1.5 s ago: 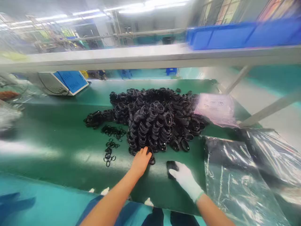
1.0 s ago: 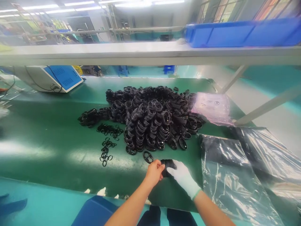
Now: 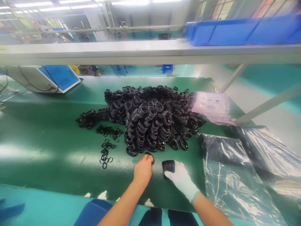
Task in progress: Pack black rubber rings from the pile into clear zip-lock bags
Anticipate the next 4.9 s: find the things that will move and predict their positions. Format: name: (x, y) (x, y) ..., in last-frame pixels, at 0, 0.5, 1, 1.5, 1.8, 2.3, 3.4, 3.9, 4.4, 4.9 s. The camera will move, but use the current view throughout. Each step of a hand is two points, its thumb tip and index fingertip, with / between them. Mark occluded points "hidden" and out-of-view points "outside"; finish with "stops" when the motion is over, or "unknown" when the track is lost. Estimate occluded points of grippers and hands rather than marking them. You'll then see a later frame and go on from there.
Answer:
stack of black rubber rings: (168, 166) (168, 167) (166, 167) (166, 169) (165, 169) (165, 169) (166, 167) (165, 169) (164, 167) (162, 167)
black oval rubber ring: (150, 158) (161, 167) hidden hidden hidden hidden hidden hidden hidden hidden
small bunch of black rubber rings: hidden hidden hidden hidden (141, 106) (151, 162) (155, 171) (157, 171) hidden hidden
left hand: (152, 163)/(154, 163) (163, 168)/(160, 171) (165, 166)/(161, 170) (121, 133)/(124, 130) (138, 110)/(145, 110) (150, 158)/(148, 159) (155, 166)/(152, 169) (159, 165)/(156, 168) (156, 179)/(159, 160) (155, 178)/(159, 162)
right hand: (169, 173)/(170, 165) (168, 171)/(170, 165) (166, 173)/(174, 161) (166, 174)/(171, 163) (166, 174)/(171, 163) (166, 173)/(172, 162) (164, 173)/(175, 160) (164, 173)/(176, 159) (166, 169)/(175, 159) (158, 173)/(174, 159)

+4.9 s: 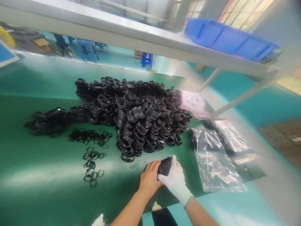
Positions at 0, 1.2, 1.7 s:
stack of black rubber rings: (165, 168) (249, 218) (231, 181)
clear zip-lock bag: (214, 160) (221, 156) (233, 153)
left hand: (160, 181)/(161, 163) (220, 181)/(223, 178) (231, 177)/(230, 175)
right hand: (161, 175)/(174, 157) outside/(254, 205) (237, 192)/(232, 167)

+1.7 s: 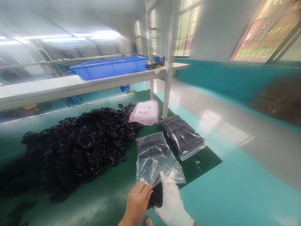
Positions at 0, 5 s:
stack of black rubber rings: (156, 195) (158, 169)
clear zip-lock bag: (156, 160) (160, 166)
left hand: (150, 191)/(153, 189) (164, 172)/(161, 164)
right hand: (160, 208)/(163, 176) (176, 181)/(162, 164)

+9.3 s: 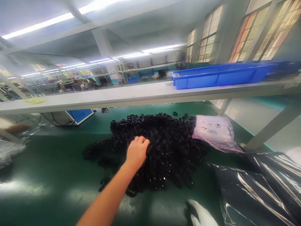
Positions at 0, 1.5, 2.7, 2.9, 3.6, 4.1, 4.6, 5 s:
stack of black rubber rings: (147, 148) (184, 221) (182, 220) (181, 221) (179, 220) (179, 219) stops
small bunch of black rubber rings: hidden hidden hidden hidden hidden (139, 144) (152, 200) (169, 219)
left hand: (144, 147)/(150, 145) (183, 215)/(179, 222) (176, 214)/(170, 221) (179, 216)/(174, 222) (140, 162)/(143, 158) (133, 147)/(140, 146) (154, 206)/(149, 200) (174, 213)/(166, 215)
right hand: (192, 214)/(187, 201) (185, 221)/(182, 218) outside/(182, 218) outside/(181, 219) outside/(182, 213) outside/(182, 214) outside/(182, 216) outside/(182, 215)

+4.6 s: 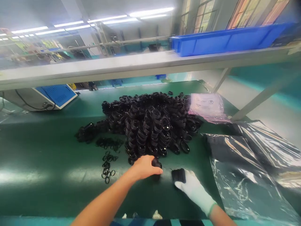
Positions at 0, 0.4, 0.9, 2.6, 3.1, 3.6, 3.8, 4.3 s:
stack of black rubber rings: (178, 177) (177, 178) (175, 178) (176, 179) (174, 178) (174, 178) (173, 179) (171, 177)
small bunch of black rubber rings: (157, 166) (170, 179) hidden hidden hidden hidden hidden hidden
left hand: (160, 170)/(154, 167) (175, 173)/(167, 176) (173, 170)/(168, 177) (159, 195)/(160, 174) (166, 193)/(166, 169) (168, 196)/(166, 170) (168, 195)/(166, 170) (167, 192)/(166, 171)

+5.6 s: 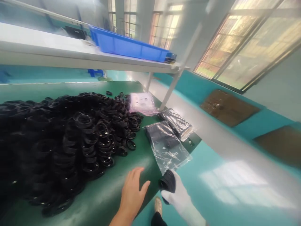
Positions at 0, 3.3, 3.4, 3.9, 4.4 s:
stack of black rubber rings: (168, 185) (163, 155) (166, 152) (165, 147) (163, 151)
left hand: (146, 184)/(145, 171) (161, 149)/(162, 150) (163, 146)/(164, 144) (163, 142)/(163, 139) (163, 173)/(165, 183)
right hand: (166, 193)/(171, 172) (169, 152)/(165, 151) (168, 152)/(165, 151) (167, 151)/(165, 150) (164, 161)/(161, 159)

